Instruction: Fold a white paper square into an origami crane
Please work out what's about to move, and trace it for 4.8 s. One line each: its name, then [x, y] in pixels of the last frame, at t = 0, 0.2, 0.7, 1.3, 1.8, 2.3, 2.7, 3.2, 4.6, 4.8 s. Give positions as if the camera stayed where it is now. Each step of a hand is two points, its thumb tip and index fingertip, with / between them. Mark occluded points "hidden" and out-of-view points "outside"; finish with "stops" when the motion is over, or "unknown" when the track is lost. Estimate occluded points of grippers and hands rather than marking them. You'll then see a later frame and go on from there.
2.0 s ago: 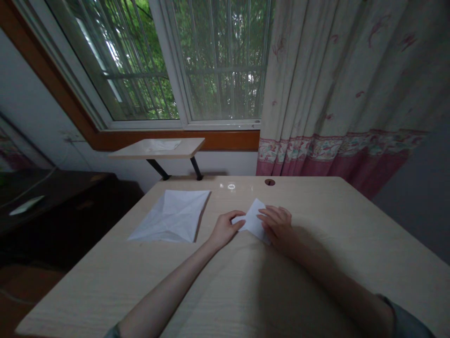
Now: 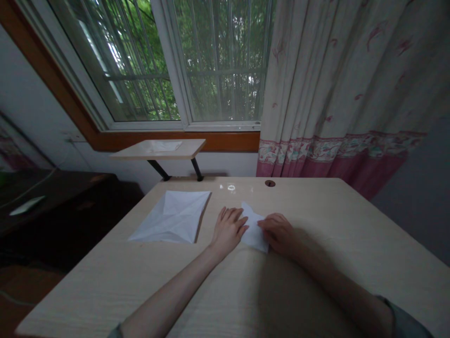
left hand: [247, 227]/[249, 220] [246, 225]/[248, 221] [255, 239]/[252, 219] [255, 247]/[253, 219] [253, 244]/[254, 222] [253, 232]/[251, 221] [256, 246]/[249, 207] [256, 247]/[253, 221] [256, 247]/[253, 212] [256, 248]/[253, 213]
right hand: [264, 230]/[257, 227] [264, 231]/[253, 224] [263, 230]/[254, 224] [263, 228]/[256, 224] [262, 228]/[256, 225] [265, 232]/[256, 223] [268, 229]/[258, 219] [267, 220]/[264, 208] [267, 221]/[263, 216] [266, 223]/[260, 214]

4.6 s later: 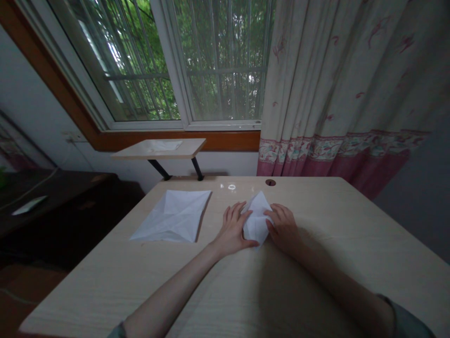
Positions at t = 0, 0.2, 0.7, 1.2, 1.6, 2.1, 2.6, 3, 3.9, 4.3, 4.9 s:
left hand: [256, 246]/[253, 212] [256, 247]/[253, 212] [257, 247]/[253, 210] [258, 248]/[256, 211] [256, 247]/[251, 209] [256, 246]/[251, 210] [257, 243]/[247, 206] [256, 237]/[245, 207] [256, 232]/[252, 217] [255, 231]/[253, 217] [255, 232]/[256, 216]
right hand: [268, 220]/[263, 215] [267, 222]/[261, 213] [265, 223]/[263, 205] [270, 228]/[266, 201] [272, 219]/[270, 202] [267, 224]/[261, 219] [265, 227]/[257, 219] stops

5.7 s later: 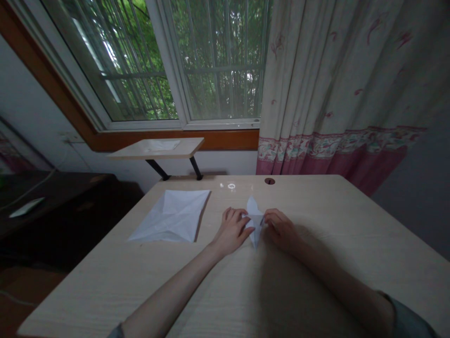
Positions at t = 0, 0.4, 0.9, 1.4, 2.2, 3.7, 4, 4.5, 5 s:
left hand: [253, 229]/[253, 222] [247, 222]/[248, 224] [250, 228]/[255, 226] [250, 228]/[255, 225] [251, 227]/[255, 224] [244, 229]/[253, 219] [247, 231]/[253, 219] stops
right hand: [271, 224]/[263, 224] [269, 222]/[262, 221] [263, 229]/[254, 222] [263, 226]/[255, 220] [258, 238]/[254, 218] [268, 228]/[255, 219] [267, 228]/[256, 220] [266, 228]/[255, 221] [264, 225]/[257, 225]

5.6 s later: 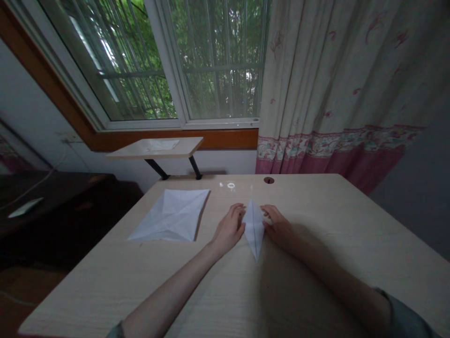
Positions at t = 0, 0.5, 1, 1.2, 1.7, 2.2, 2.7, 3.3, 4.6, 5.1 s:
left hand: [243, 224]/[247, 212] [243, 222]/[247, 218] [254, 237]/[257, 236] [255, 237]/[256, 237] [258, 244]/[260, 239] [253, 232]/[251, 233] [253, 237]/[252, 229] [242, 229]/[248, 226] [248, 231]/[250, 230] [242, 235]/[251, 230]
right hand: [265, 220]/[258, 210] [265, 221]/[259, 204] [266, 226]/[254, 218] [266, 226]/[253, 218] [266, 225]/[253, 218] [269, 225]/[258, 221] [269, 229]/[253, 217] [266, 228]/[256, 224] [262, 227]/[261, 231] [271, 232]/[262, 232]

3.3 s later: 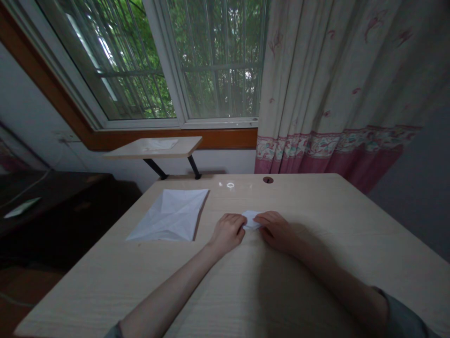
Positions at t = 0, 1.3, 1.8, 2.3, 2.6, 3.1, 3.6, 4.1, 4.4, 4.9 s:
left hand: [241, 228]/[247, 225] [247, 231]/[250, 230] [241, 234]/[251, 229] [244, 231]/[251, 229] [251, 234]/[254, 229] [253, 236]/[253, 231] [245, 228]/[253, 225] [244, 224]/[248, 223] [250, 229]/[250, 223] [247, 231]/[253, 227]
right hand: [265, 228]/[255, 223] [261, 226]/[260, 231] [270, 232]/[261, 231] [272, 232]/[262, 231] [272, 231]/[261, 231] [271, 229]/[262, 230] [268, 225]/[255, 218] [267, 226]/[257, 224] [269, 227]/[257, 226] [268, 229]/[254, 222]

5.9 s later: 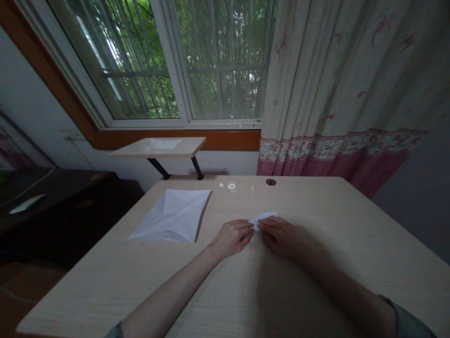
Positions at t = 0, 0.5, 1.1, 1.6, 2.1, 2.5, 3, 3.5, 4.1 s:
left hand: [251, 235]/[256, 234] [247, 239]/[254, 238] [251, 234]/[258, 226] [247, 234]/[258, 229] [254, 237]/[258, 232] [255, 234]/[260, 233] [253, 228]/[256, 230] [250, 226]/[250, 224] [254, 231]/[247, 225]
right hand: [266, 234]/[256, 228] [266, 233]/[259, 233] [266, 229]/[261, 229] [266, 227]/[262, 231] [266, 227]/[263, 231] [266, 229]/[261, 233] [264, 229]/[259, 233] [266, 226]/[263, 227] [267, 224]/[267, 228]

